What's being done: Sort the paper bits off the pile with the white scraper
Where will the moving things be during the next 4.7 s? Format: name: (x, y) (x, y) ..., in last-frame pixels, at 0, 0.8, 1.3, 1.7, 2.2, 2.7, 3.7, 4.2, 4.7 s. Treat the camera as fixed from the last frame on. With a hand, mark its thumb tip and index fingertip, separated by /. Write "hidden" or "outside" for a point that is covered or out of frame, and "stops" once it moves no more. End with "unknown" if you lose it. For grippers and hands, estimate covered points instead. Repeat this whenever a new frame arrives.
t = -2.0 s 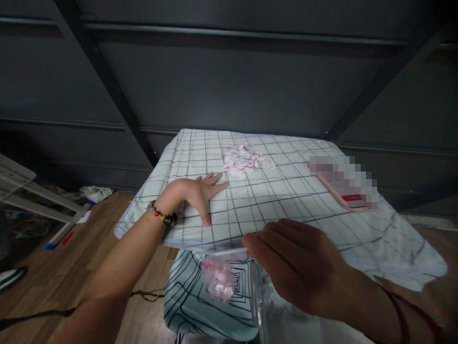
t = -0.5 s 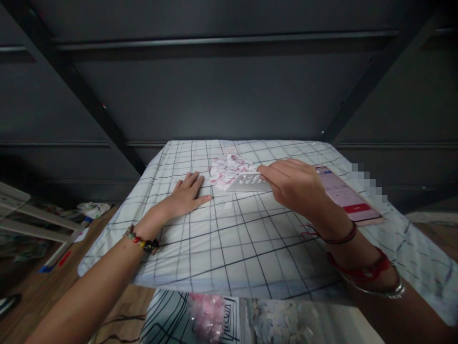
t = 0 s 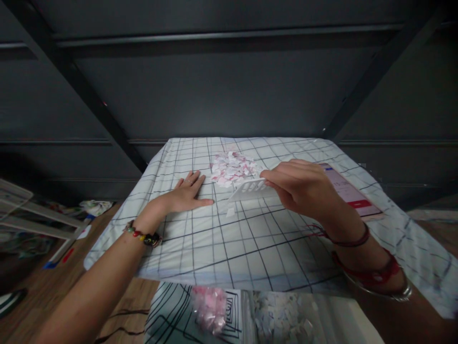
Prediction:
white slotted plastic scraper: (252, 190) (290, 241) (361, 308) (284, 180) (259, 172) (269, 186) (376, 318) (273, 173) (258, 172)
small white paper bit: (230, 212) (259, 258) hidden hidden hidden hidden hidden hidden hidden
left hand: (213, 203)/(203, 177) (233, 257)/(251, 203) (238, 263)/(261, 228) (225, 196)/(217, 173) (220, 193)/(206, 174) (234, 223)/(232, 183) (241, 280)/(270, 244) (225, 196)/(215, 176) (228, 198)/(211, 176)
right hand: (272, 180)/(269, 190) (313, 220)/(302, 232) (417, 296)/(378, 295) (307, 168)/(293, 171) (276, 160)/(262, 164) (278, 170)/(272, 176) (431, 309)/(396, 308) (285, 162)/(281, 164) (267, 162)/(262, 163)

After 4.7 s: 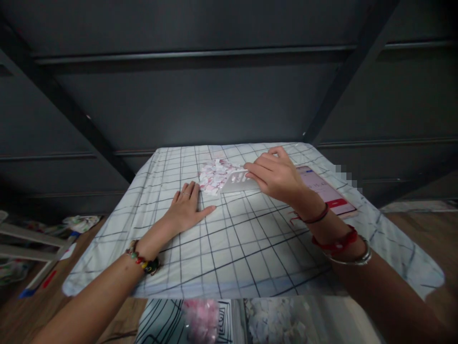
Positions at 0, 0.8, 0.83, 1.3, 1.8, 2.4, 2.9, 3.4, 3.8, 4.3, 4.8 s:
white slotted plastic scraper: (240, 182) (238, 186) (239, 187) (235, 189) (236, 188) (236, 202) (252, 208) (251, 246) (210, 321) (250, 217) (233, 166)
left hand: (215, 207)/(198, 185) (214, 207)/(198, 185) (215, 207)/(198, 185) (215, 207)/(197, 185) (214, 210)/(197, 185) (213, 230)/(203, 187) (212, 241)/(212, 189) (191, 256)/(207, 199) (180, 279)/(214, 218) (197, 233)/(199, 195) (200, 201)/(189, 183)
right hand: (246, 172)/(243, 172) (246, 175)/(248, 182) (247, 175)/(248, 181) (243, 180)/(246, 185) (244, 182)/(246, 186) (245, 192)/(250, 199) (259, 199)/(268, 207) (266, 245)/(269, 252) (241, 321)/(247, 337) (259, 205)/(268, 212) (249, 158)/(242, 160)

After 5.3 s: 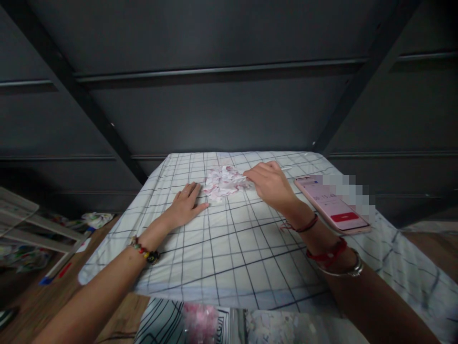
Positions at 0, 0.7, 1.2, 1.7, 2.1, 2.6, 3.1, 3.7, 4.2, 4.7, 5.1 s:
white slotted plastic scraper: (242, 181) (243, 182) (249, 178) (265, 179) (266, 179) (268, 182) (269, 185) (271, 181) (274, 182) (273, 185) (273, 186)
left hand: (209, 203)/(200, 185) (197, 200)/(195, 185) (202, 183)/(191, 179) (228, 205)/(224, 175) (235, 223)/(240, 185) unknown
right hand: (255, 176)/(244, 180) (257, 176)/(249, 181) (261, 171)/(255, 175) (275, 167)/(274, 174) (274, 169)/(275, 179) (276, 170)/(276, 179) (277, 171)/(278, 180) (281, 169)/(279, 175) (284, 169)/(282, 175) (282, 171)/(282, 180) (281, 171)/(281, 180)

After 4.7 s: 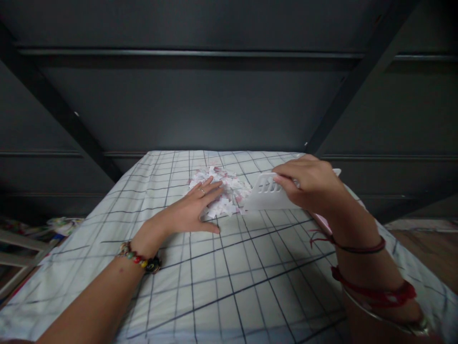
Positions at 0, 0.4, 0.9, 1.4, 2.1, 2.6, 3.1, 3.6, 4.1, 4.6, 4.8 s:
white slotted plastic scraper: (268, 192) (267, 193) (266, 186) (263, 193) (269, 197) (267, 202) (265, 202) (263, 204) (281, 186) (278, 194) (276, 190)
right hand: (278, 175)/(278, 185) (277, 175)/(277, 185) (277, 172)/(277, 182) (273, 177)/(275, 189) (280, 177)/(282, 190) (275, 181)/(282, 196) (273, 183)/(279, 197) (270, 185)/(276, 198) (291, 171)/(291, 180) (286, 175)/(286, 183) (286, 173)/(286, 182)

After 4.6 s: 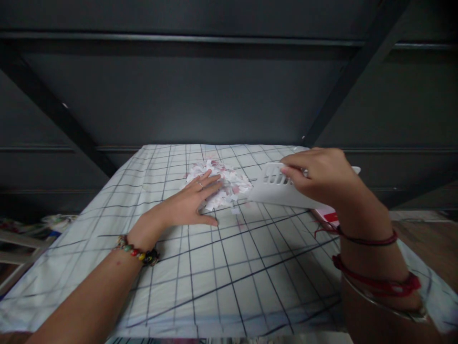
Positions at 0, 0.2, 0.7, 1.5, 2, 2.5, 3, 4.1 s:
white slotted plastic scraper: (276, 185) (274, 182) (266, 175) (264, 185) (270, 183) (267, 192) (265, 185) (263, 199)
right hand: (283, 167)/(283, 175) (284, 165)/(283, 174) (277, 165)/(275, 173) (273, 170)/(272, 179) (281, 168)/(282, 180) (276, 172)/(284, 187) (275, 169)/(276, 178) (272, 181)/(280, 196)

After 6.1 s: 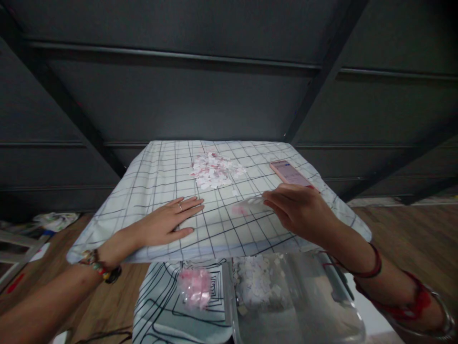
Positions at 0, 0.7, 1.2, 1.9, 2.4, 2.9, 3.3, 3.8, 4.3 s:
white slotted plastic scraper: (255, 204) (200, 239) (260, 188) (247, 187) (291, 234) (245, 171) (232, 160) (235, 165) (238, 167)
small pink paper bits: (240, 210) (205, 249) hidden hidden hidden hidden hidden hidden hidden
left hand: (193, 231)/(205, 208) (168, 241)/(181, 211) (179, 237)/(189, 208) (205, 232)/(215, 205) (213, 235)/(224, 212) (210, 195)/(214, 184) (207, 190)/(201, 164) (203, 195)/(195, 169) (204, 196)/(199, 170)
right hand: (270, 200)/(268, 205) (221, 238)/(212, 245) (268, 177)/(269, 182) (260, 179)/(259, 185) (313, 224)/(299, 232) (254, 163)/(250, 166) (240, 152)/(234, 157) (251, 158)/(242, 162) (252, 156)/(247, 167)

